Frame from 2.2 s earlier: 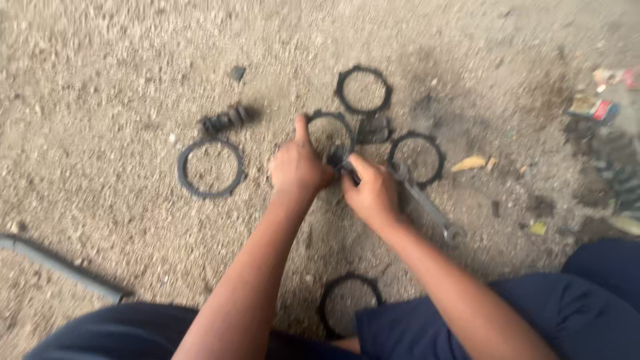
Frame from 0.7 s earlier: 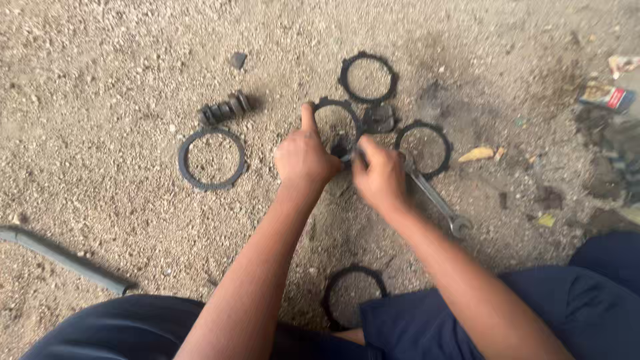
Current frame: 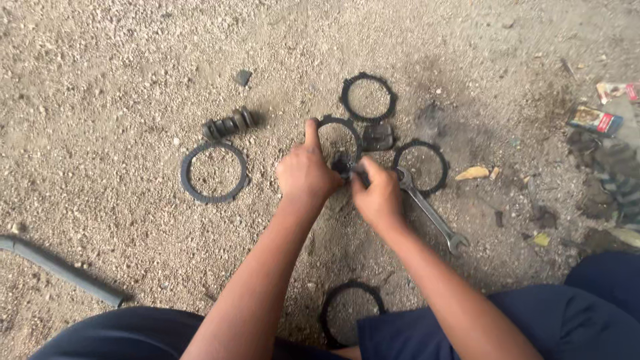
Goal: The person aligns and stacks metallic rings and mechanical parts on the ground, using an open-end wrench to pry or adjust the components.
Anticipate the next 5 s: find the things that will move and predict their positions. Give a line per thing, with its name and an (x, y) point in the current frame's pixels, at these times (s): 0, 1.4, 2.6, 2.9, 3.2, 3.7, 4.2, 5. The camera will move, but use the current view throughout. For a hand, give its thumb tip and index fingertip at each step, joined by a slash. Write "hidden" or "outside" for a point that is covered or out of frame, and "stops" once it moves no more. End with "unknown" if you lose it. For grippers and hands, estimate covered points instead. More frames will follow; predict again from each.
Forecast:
folded brown sandpaper strip: (359, 173) (368, 165) (365, 166) (366, 169) (369, 172) (365, 170) (364, 166) (389, 154)
left hand: (342, 179)/(307, 121) (343, 173)/(309, 122) (343, 178)/(306, 124) (352, 175)/(311, 119) (347, 174)/(313, 124) (347, 175)/(310, 117) (347, 181)/(308, 120) (322, 173)/(310, 120)
right hand: (353, 173)/(359, 167) (359, 163)/(364, 165) (359, 166)/(362, 165) (359, 168)/(367, 169) (359, 167)/(367, 171) (359, 167)/(368, 167) (358, 162)/(366, 162) (381, 162)/(388, 151)

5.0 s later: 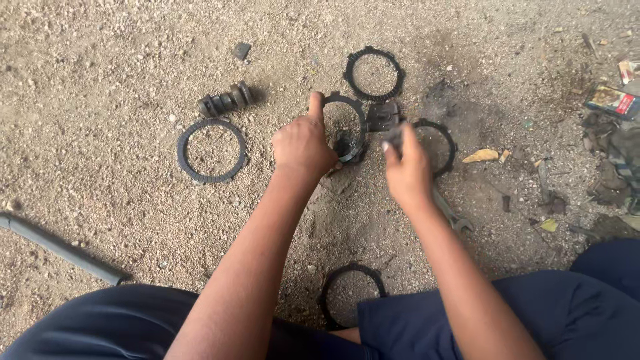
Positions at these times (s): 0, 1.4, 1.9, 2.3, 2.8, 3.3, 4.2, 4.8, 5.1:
folded brown sandpaper strip: (394, 139) (384, 138) (374, 138) (363, 145) (369, 142) stops
left hand: (324, 157)/(314, 101) (344, 158)/(303, 99) (344, 163)/(304, 98) (344, 163)/(303, 96) (343, 161)/(306, 96) (341, 163)/(305, 98) (332, 154)/(304, 96) (338, 153)/(308, 90) (340, 153)/(311, 90)
right hand: (385, 147)/(394, 136) (379, 139)/(374, 135) (365, 145)/(367, 138) (363, 157)/(366, 138) (361, 150)/(366, 142) (363, 144)/(365, 139) (360, 143)/(362, 137) (360, 141)/(367, 134) (366, 141)/(369, 135)

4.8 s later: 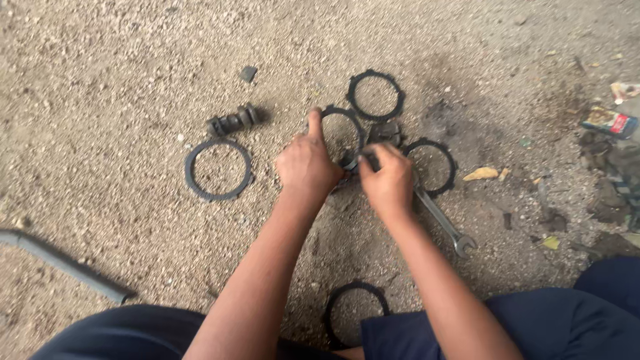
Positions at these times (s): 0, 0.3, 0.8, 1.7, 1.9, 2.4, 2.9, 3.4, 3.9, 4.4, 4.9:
folded brown sandpaper strip: (369, 158) (373, 158) (367, 162) (367, 162) (366, 168) (360, 171) (367, 166) (368, 167) (372, 162) (372, 158) (369, 164)
left hand: (339, 170)/(309, 109) (341, 170)/(312, 109) (344, 171)/(313, 111) (338, 174)/(313, 111) (340, 174)/(314, 111) (341, 173)/(311, 113) (339, 171)/(312, 114) (348, 168)/(314, 112) (347, 175)/(310, 117) (343, 174)/(311, 119) (340, 177)/(314, 123)
right hand: (360, 157)/(366, 151) (366, 158)/(368, 152) (361, 162)/(365, 155) (360, 163)/(367, 154) (361, 169)/(364, 158) (358, 173)/(362, 163) (363, 168)/(368, 158) (363, 169)/(368, 156) (367, 165)/(371, 154) (366, 162)/(371, 152) (365, 166)/(369, 148)

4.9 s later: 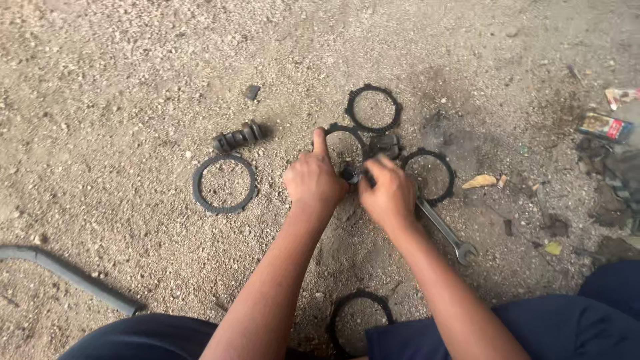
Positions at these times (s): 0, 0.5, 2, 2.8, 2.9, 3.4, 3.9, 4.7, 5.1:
folded brown sandpaper strip: (367, 175) (375, 176) (405, 178) (352, 239) stops
dark gray sandpaper scrap: hidden hidden (409, 156) (379, 171) (376, 173) (375, 173) (373, 173) hidden hidden
left hand: (339, 188)/(314, 136) (350, 184)/(315, 127) (343, 197)/(320, 122) (350, 194)/(328, 121) (347, 195)/(328, 123) (342, 192)/(325, 121) (336, 191)/(322, 122) stops
right hand: (363, 178)/(367, 160) (366, 178)/(372, 164) (394, 160)/(393, 163) (367, 182)/(376, 179) (365, 182)/(376, 179) (366, 178)/(373, 176) (363, 181)/(373, 176) (369, 249)/(352, 229) (353, 250)/(348, 226)

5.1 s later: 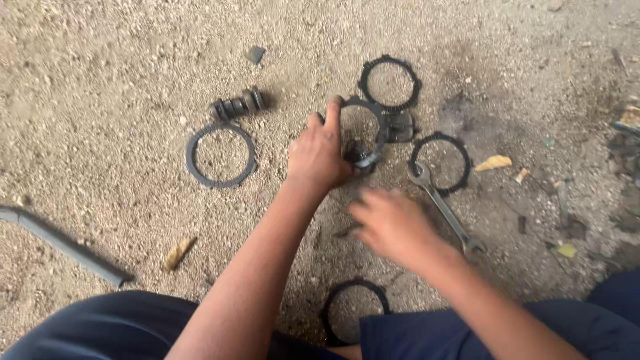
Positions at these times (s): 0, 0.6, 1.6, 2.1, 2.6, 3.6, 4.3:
toothed clutch plate ring: (355, 132) (357, 139) (352, 145) (352, 153) (349, 149) stops
folded brown sandpaper strip: (347, 231) (401, 159) (389, 154) (393, 158) (393, 163) (379, 162) (384, 157)
left hand: (355, 175)/(332, 96) (353, 180)/(341, 90) (347, 166)/(378, 111) (370, 203)/(376, 127) (362, 179)/(373, 128) (354, 180)/(366, 123) (355, 177)/(370, 125)
right hand: (359, 235)/(355, 209) (398, 163)/(397, 149) (385, 160)/(385, 148) (385, 160)/(388, 149) (383, 163)/(385, 153) (374, 168)/(379, 159) (377, 162)/(384, 151)

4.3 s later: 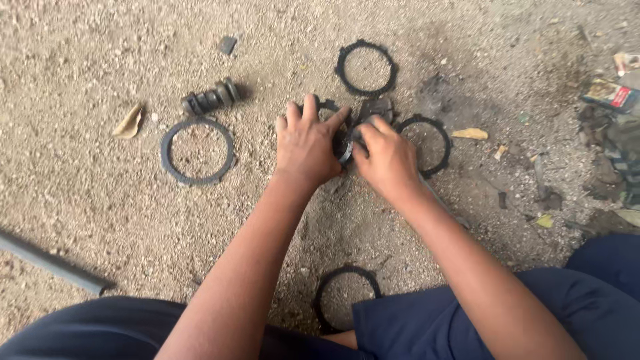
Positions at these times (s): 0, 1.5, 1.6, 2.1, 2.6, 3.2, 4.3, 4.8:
folded brown sandpaper strip: (359, 138) (358, 136) (366, 127) (357, 135) (367, 144) (360, 135) (357, 140) (358, 143)
left hand: (335, 161)/(346, 107) (342, 157)/(345, 100) (337, 166)/(343, 103) (342, 153)/(348, 100) (343, 173)/(349, 105) (341, 154)/(347, 103) (345, 156)/(348, 103) (347, 160)/(350, 101)
right hand: (355, 145)/(362, 133) (361, 142)/(362, 134) (362, 136)/(366, 126) (360, 162)/(355, 142) (364, 147)/(369, 137) (360, 155)/(360, 137) (357, 148)/(360, 135) (359, 155)/(362, 141)

